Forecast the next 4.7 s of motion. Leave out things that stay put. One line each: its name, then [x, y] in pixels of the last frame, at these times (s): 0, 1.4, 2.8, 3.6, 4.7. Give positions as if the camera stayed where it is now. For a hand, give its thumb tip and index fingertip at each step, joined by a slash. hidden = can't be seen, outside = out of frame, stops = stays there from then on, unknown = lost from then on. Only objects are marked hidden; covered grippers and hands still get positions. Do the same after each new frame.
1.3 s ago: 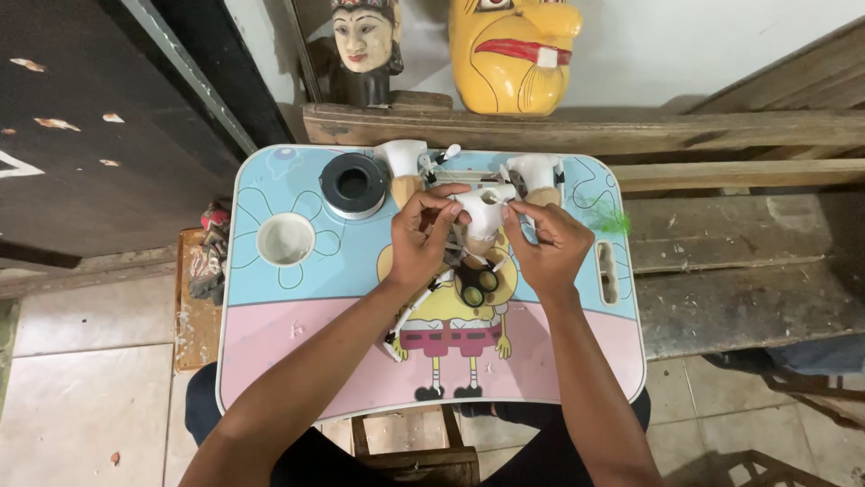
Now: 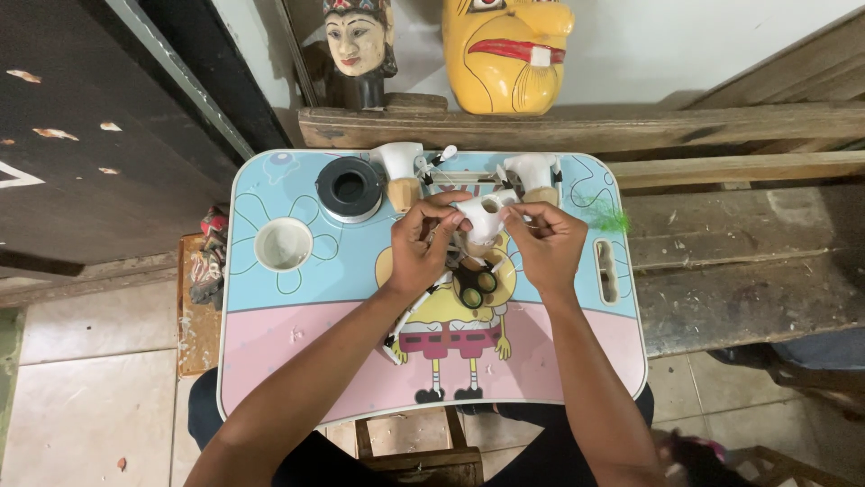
thin white string: hidden hidden [513, 210] [488, 219] [495, 219]
right hand: [505, 213]/[507, 206] [505, 208]/[507, 195] [530, 200]/[519, 207] [500, 213]/[495, 217] [505, 220]/[507, 211]

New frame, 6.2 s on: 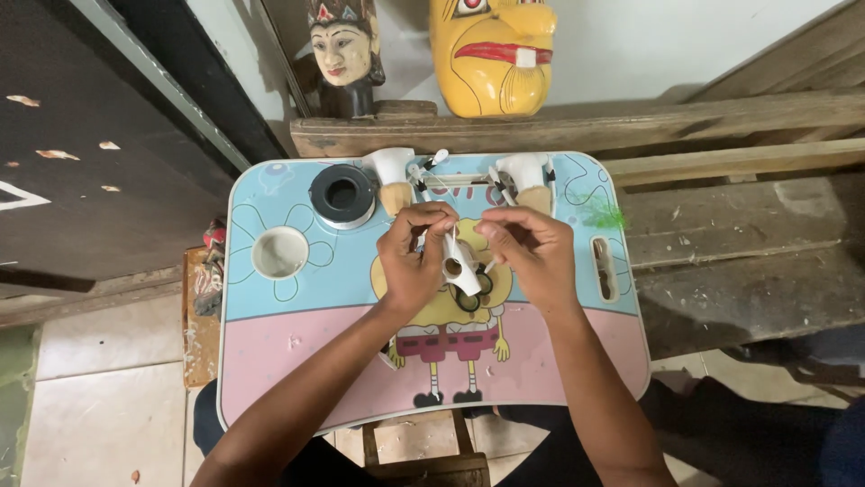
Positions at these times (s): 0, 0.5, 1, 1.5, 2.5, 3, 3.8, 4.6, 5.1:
white and wood puppet torso: [459, 266] [470, 275] [477, 270] [488, 278] [484, 265] stops
thin white string: [454, 234] [464, 232] [490, 237] [502, 233] [460, 216] [453, 204] [461, 212] [461, 207] [467, 212]
left hand: [445, 214]/[445, 221] [456, 222]/[455, 228] [453, 219]/[451, 225] [456, 220]/[456, 226] [456, 212]/[452, 214] [456, 214]/[459, 198] [451, 206]/[457, 203] [444, 204]/[449, 203] [460, 214]/[467, 211]
right hand: [486, 229]/[481, 218] [466, 242]/[457, 235] [500, 215]/[491, 220] [506, 208]/[500, 214] [465, 215]/[465, 215] [462, 214]/[458, 212] [470, 212]/[466, 211] [476, 209]/[470, 208] [471, 215]/[467, 207]

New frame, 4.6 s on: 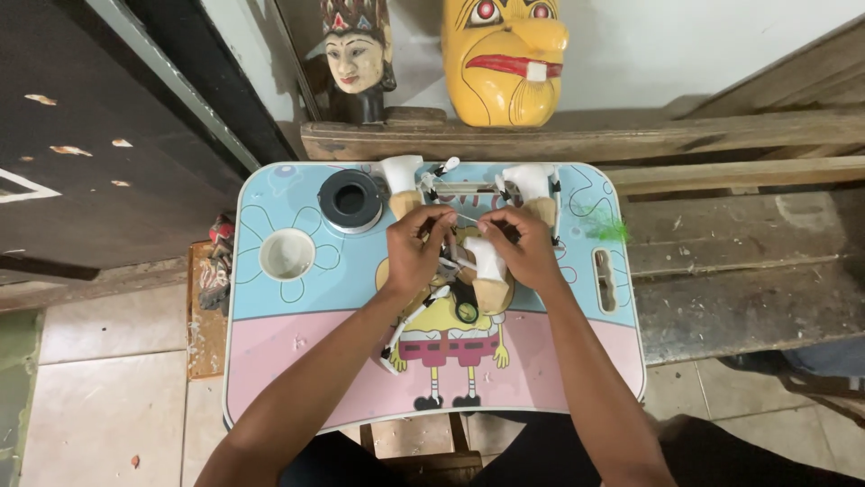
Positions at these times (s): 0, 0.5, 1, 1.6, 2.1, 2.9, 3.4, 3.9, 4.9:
left hand: [451, 215]/[456, 214] [467, 225]/[473, 223] [466, 226]/[472, 231] [463, 226]/[466, 217] [459, 227]/[465, 219] [461, 232]/[464, 227] [462, 231]/[466, 225] stops

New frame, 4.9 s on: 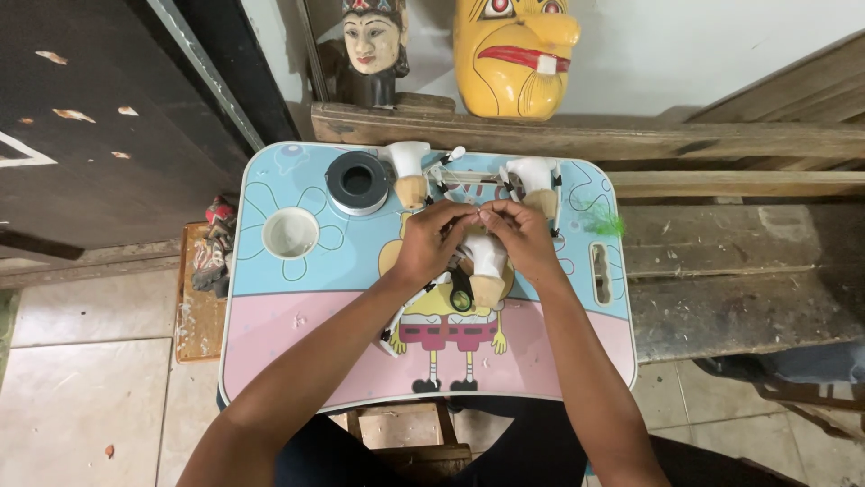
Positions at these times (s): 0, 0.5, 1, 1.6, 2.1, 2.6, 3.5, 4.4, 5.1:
white and wood puppet torso: [487, 265] [487, 265] [487, 265] [487, 265] [487, 265] [480, 250] [490, 248] [492, 257] [506, 253]
left hand: [472, 215]/[480, 207] [467, 210]/[472, 208] [461, 206]/[464, 205] [456, 204]/[462, 206] [457, 199]/[460, 199] [455, 200]/[452, 184] [446, 193]/[452, 193] [472, 217]/[470, 208] [459, 198]/[460, 184]
right hand: [477, 210]/[471, 211] [478, 216]/[469, 211] [480, 230]/[467, 216] [477, 222]/[467, 222] [488, 213]/[489, 203] [472, 228]/[491, 184] [480, 233]/[496, 186] [462, 234]/[468, 195] [479, 216]/[473, 214]

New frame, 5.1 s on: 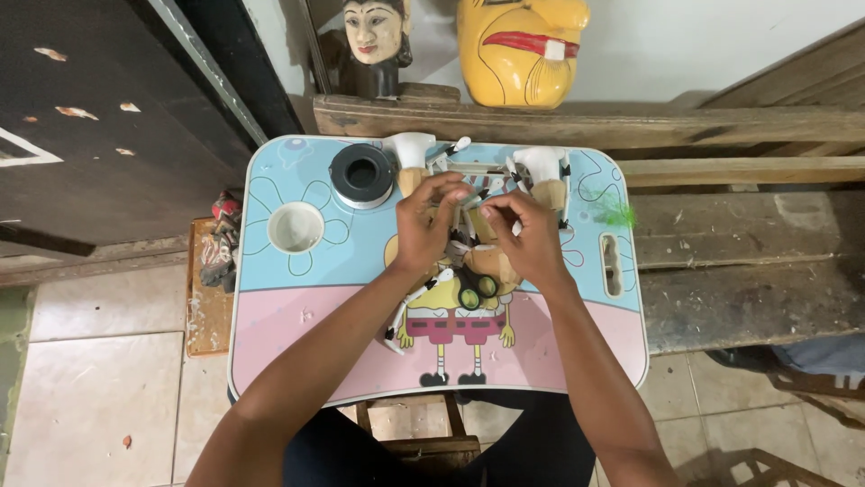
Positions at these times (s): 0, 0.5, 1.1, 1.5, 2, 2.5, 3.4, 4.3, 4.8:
white and black jointed puppet arm: [407, 303] [407, 301] [442, 260] [459, 245] [456, 228] [462, 232] [464, 234] stops
left hand: [464, 190]/[465, 176] [447, 181]/[460, 176] [468, 191]/[473, 183] [478, 208]/[488, 211] [472, 201]/[475, 186] [483, 211]/[484, 187] [474, 201]/[478, 185] [484, 214]/[491, 199] [483, 212]/[490, 200]
right hand: [485, 208]/[480, 206] [441, 280]/[446, 274] [480, 242]/[481, 238] [491, 215]/[492, 210] [499, 198]/[499, 191] stops

